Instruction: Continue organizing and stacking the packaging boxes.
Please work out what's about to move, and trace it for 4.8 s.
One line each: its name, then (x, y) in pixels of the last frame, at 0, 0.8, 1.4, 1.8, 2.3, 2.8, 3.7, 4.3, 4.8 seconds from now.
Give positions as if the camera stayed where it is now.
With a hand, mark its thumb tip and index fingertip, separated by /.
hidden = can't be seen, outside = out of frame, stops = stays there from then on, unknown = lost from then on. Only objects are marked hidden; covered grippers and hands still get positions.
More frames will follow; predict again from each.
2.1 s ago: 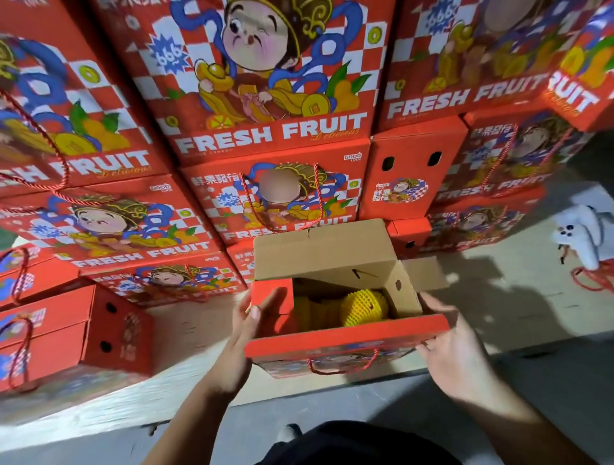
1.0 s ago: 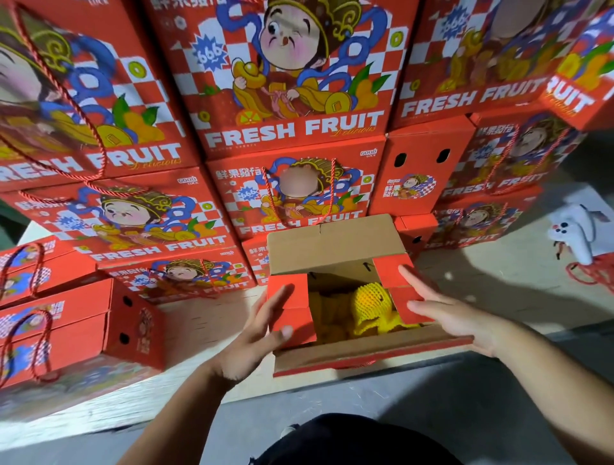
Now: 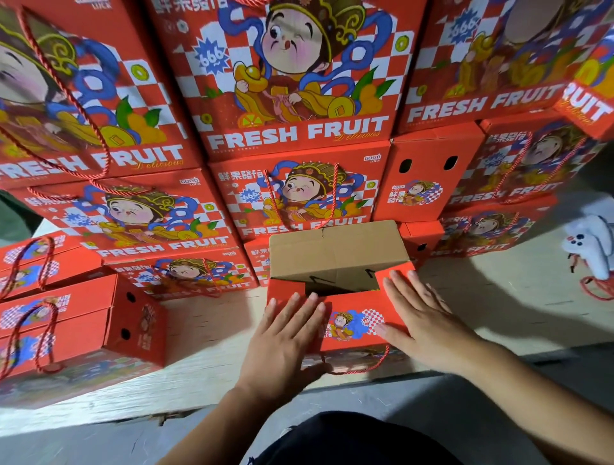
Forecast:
left hand: (334, 365)/(323, 303) (315, 324)/(301, 320) (331, 303)/(320, 261) (333, 304)/(323, 265) (328, 284)/(316, 266) (334, 307)/(316, 269) (334, 328)/(326, 282) (286, 298)/(286, 284) (271, 287)/(259, 280)
right hand: (383, 328)/(388, 276) (382, 298)/(377, 266) (372, 298)/(369, 260) (375, 299)/(375, 254) (357, 369)/(356, 299) (347, 365)/(352, 291) (332, 324)/(334, 276) (391, 303)/(408, 270) (375, 339)/(388, 293)

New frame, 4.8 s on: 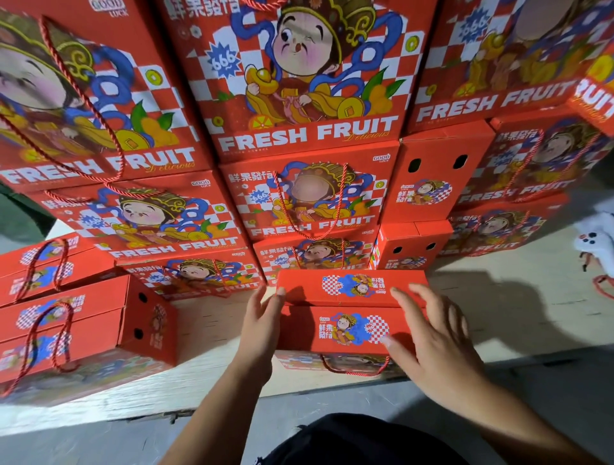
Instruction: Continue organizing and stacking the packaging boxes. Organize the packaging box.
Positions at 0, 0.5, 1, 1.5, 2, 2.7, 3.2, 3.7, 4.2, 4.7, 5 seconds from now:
red fruit gift box with rope handles: (350, 316) (348, 320) (352, 320) (344, 313) (346, 322) (355, 320) (356, 320) (355, 318) (354, 319) (373, 319) (371, 333)
left hand: (281, 286)/(268, 280) (287, 290)/(269, 276) (333, 346)/(319, 291) (315, 307)/(300, 270) (316, 288)/(303, 252) (285, 277)/(308, 281) (260, 276)/(278, 275) (278, 290)/(301, 292) (316, 253)/(315, 275) (377, 243)/(373, 257) (404, 263)/(391, 260)
right hand: (386, 338)/(398, 292) (367, 357)/(371, 306) (333, 340)/(347, 286) (363, 310)/(377, 271) (363, 280)/(380, 245) (410, 278)/(401, 292) (414, 267)/(422, 255) (365, 333)/(384, 281) (370, 350)/(369, 289) (397, 343)/(415, 347) (400, 231)/(378, 256)

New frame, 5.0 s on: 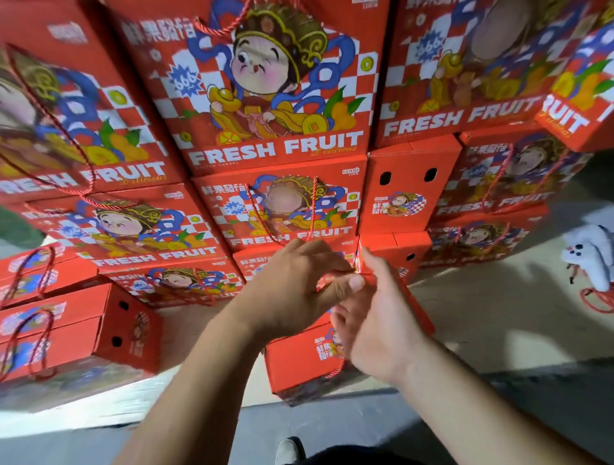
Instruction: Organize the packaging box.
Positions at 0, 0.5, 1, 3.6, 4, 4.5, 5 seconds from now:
red fruit gift box with rope handles: (331, 345) (317, 324) (293, 316) outside outside stops
left hand: (359, 276)/(354, 272) (277, 291)/(257, 260) (241, 297)/(229, 267) outside outside outside (65, 150)/(73, 137)
right hand: (358, 245)/(337, 269) (315, 216)/(287, 199) (287, 243)/(275, 222) outside outside outside/(5, 176) (95, 151)/(111, 135)

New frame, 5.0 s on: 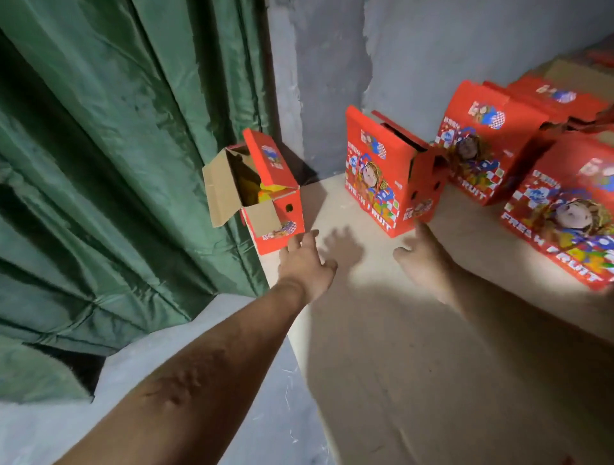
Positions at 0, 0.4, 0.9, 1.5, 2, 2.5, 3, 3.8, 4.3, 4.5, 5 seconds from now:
red fruit gift box with rope handles: (265, 197) (262, 187) (262, 194) (391, 318) (439, 431) (420, 439) outside hidden hidden hidden outside
red fruit gift box with raised flaps: (393, 177) (393, 177) (412, 189) (510, 345) (577, 401) (577, 401) (577, 401) (577, 401) (577, 401) (577, 401) hidden
left hand: (330, 260)/(314, 233) (295, 224)/(275, 199) (287, 207)/(284, 209) (415, 404)/(411, 414) outside outside (387, 436)/(369, 406) unknown
right hand: (397, 250)/(409, 217) (406, 213)/(418, 185) (422, 212)/(426, 202) (491, 420)/(507, 424) outside outside outside unknown

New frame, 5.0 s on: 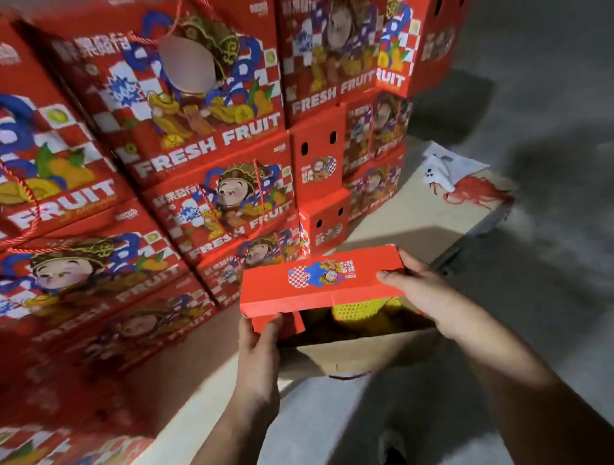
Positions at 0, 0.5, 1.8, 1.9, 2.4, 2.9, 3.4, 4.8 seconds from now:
red fruit gift box with rope handles: (331, 309) (308, 262) (310, 272) (310, 272) (309, 274) (310, 272) (313, 265) (313, 265)
orange fruit in yellow foam net: (360, 311) (360, 311) (360, 311) (360, 311) (360, 311) (319, 272) (307, 240) (309, 245)
left hand: (283, 313)/(269, 292) (276, 275)/(256, 277) (249, 280)/(231, 281) (253, 286)/(237, 287) (253, 283)/(235, 288) (268, 272)/(244, 262) (320, 257)/(292, 251) (323, 262)/(308, 248)
right hand: (376, 273)/(375, 249) (344, 227)/(344, 210) (359, 253)/(343, 247) (361, 250)/(345, 250) (341, 250)/(337, 246) (325, 279)/(304, 268) (313, 260)/(298, 230) (318, 261)/(302, 230)

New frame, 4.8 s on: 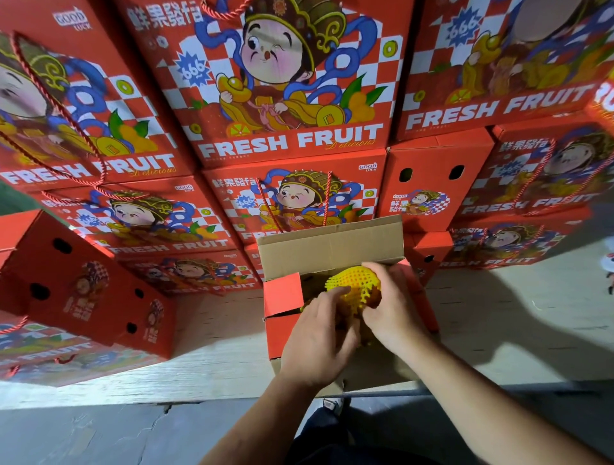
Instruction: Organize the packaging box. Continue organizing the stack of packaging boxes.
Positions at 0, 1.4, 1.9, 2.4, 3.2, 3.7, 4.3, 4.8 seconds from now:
orange fruit in yellow foam net: (353, 290) (360, 328) (360, 328) hidden hidden hidden hidden hidden
left hand: (356, 319)/(349, 293) (298, 313)/(295, 284) (281, 312)/(267, 279) (272, 303)/(273, 283) (330, 364)/(302, 310) (331, 359)/(298, 311) (323, 306)/(309, 269) (327, 298)/(320, 260)
right hand: (362, 306)/(360, 264) (386, 317)/(396, 279) (448, 358)/(412, 303) (423, 307)/(425, 288) (381, 349)/(400, 282) (400, 252)/(405, 238) (380, 281)/(395, 262) (366, 330)/(365, 312)

